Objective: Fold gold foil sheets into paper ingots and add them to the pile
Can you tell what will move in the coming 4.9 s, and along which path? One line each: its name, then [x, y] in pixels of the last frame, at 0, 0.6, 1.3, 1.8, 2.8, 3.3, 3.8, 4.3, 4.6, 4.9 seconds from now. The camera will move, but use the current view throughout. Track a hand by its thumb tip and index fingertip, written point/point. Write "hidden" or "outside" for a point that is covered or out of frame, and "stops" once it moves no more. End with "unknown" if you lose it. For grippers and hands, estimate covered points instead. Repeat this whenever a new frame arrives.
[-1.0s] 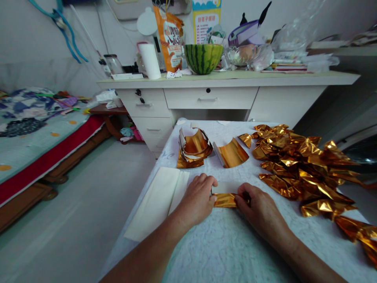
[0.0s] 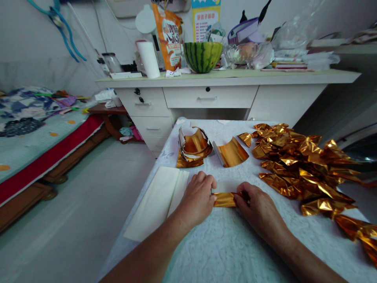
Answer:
left hand: [212, 196]/[215, 191] [217, 200]/[223, 205] [222, 202]/[223, 203] [219, 203]/[222, 202] [215, 205]/[220, 201] [214, 205]/[220, 202] [217, 205]/[219, 207] [216, 207]/[211, 195] stops
right hand: [237, 195]/[237, 199] [239, 195]/[240, 187] [243, 194]/[240, 200] [229, 199]/[232, 203] [236, 200]/[239, 185] [250, 199]/[250, 182] [234, 205]/[230, 210] [228, 203]/[229, 204] [227, 202]/[227, 196] [241, 200]/[239, 187]

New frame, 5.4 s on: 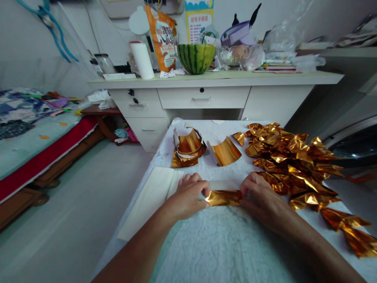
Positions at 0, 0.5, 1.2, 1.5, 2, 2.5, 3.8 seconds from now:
left hand: [207, 204]/[207, 198] [219, 213]/[219, 195] [215, 192]/[219, 195] [208, 187]/[212, 191] [212, 187]/[220, 182] [215, 195]/[220, 192] [219, 208]/[220, 208]
right hand: [245, 198]/[243, 199] [235, 200]/[230, 202] [242, 195]/[236, 197] [236, 199]/[235, 201] [233, 198]/[236, 203] [234, 208]/[228, 215] [232, 208]/[230, 214]

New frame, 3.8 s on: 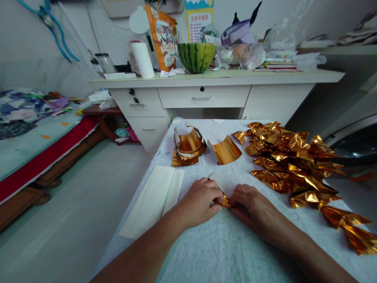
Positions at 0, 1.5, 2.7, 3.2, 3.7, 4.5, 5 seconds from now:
left hand: [220, 207]/[221, 206] [219, 197]/[217, 202] [216, 199]/[218, 201] [217, 199]/[217, 201] [216, 199]/[218, 202] [216, 199]/[218, 202] [208, 183]/[210, 176]
right hand: [232, 206]/[231, 212] [230, 196]/[232, 204] [232, 199]/[229, 199] [225, 197]/[228, 198] [231, 199]/[228, 185] stops

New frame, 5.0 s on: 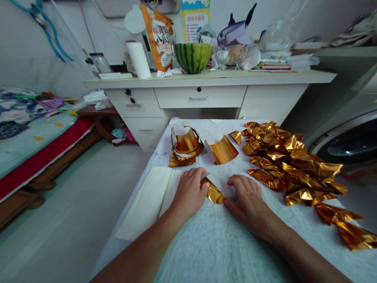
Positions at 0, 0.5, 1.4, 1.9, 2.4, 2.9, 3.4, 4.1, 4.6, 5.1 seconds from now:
gold foil sheet with white backing: [216, 192] [215, 194] [224, 186] [227, 188] [229, 189] [229, 194] [229, 202] [227, 199] [222, 198] [222, 198]
left hand: [205, 183]/[208, 176] [204, 185]/[209, 172] [211, 186]/[210, 172] [214, 197]/[218, 183] [208, 201]/[226, 183] [221, 207]/[224, 210] [217, 208]/[227, 213] [218, 211]/[221, 214] [213, 208]/[215, 211] [215, 206]/[214, 211]
right hand: [229, 198]/[227, 186] [231, 198]/[230, 193] [235, 182]/[244, 172] [235, 183]/[243, 174] [237, 179]/[245, 173] [233, 187]/[235, 179] [234, 191]/[233, 195] [230, 221]/[227, 215] [228, 209]/[227, 215] [227, 204]/[226, 210]

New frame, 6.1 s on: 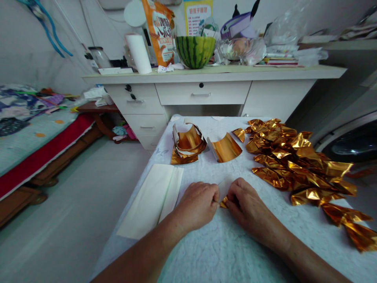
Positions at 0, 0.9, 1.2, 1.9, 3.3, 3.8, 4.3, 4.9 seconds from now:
gold foil sheet with white backing: [224, 197] [225, 197] [226, 198] [226, 197] [228, 193] [229, 193] [230, 195] [232, 192]
left hand: [214, 202]/[216, 205] [219, 202]/[216, 205] [215, 202]/[217, 204] [214, 201]/[217, 204] [224, 213]/[217, 188] [221, 205]/[218, 189] [223, 206]/[220, 190] [222, 203]/[226, 183]
right hand: [230, 200]/[230, 205] [229, 200]/[225, 195] [227, 201]/[224, 193] [235, 202]/[219, 182] [246, 185]/[240, 175] [242, 188]/[236, 174] [240, 189]/[235, 172] [239, 190]/[236, 180]

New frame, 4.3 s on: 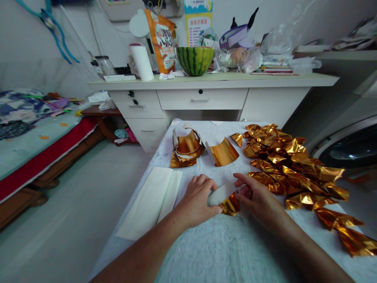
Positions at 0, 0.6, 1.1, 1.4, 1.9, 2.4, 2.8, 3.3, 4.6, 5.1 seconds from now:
gold foil sheet with white backing: [226, 198] [228, 195] [228, 187] [224, 189] [227, 185] [220, 190] [218, 193] [218, 196] stops
left hand: [219, 209]/[217, 194] [218, 207]/[222, 186] [219, 185]/[217, 185] [216, 185]/[212, 179] [222, 197]/[224, 181] [213, 191]/[219, 177] [211, 193]/[224, 186] [210, 196]/[221, 190] [211, 204]/[221, 197] [212, 204]/[222, 196]
right hand: [237, 193]/[232, 176] [235, 193]/[233, 183] [233, 189]/[238, 189] [227, 198]/[226, 192] [227, 193]/[228, 186] [242, 206]/[223, 187] [225, 209]/[220, 214] [220, 211]/[215, 215] [221, 206]/[222, 209] [220, 205]/[221, 209]

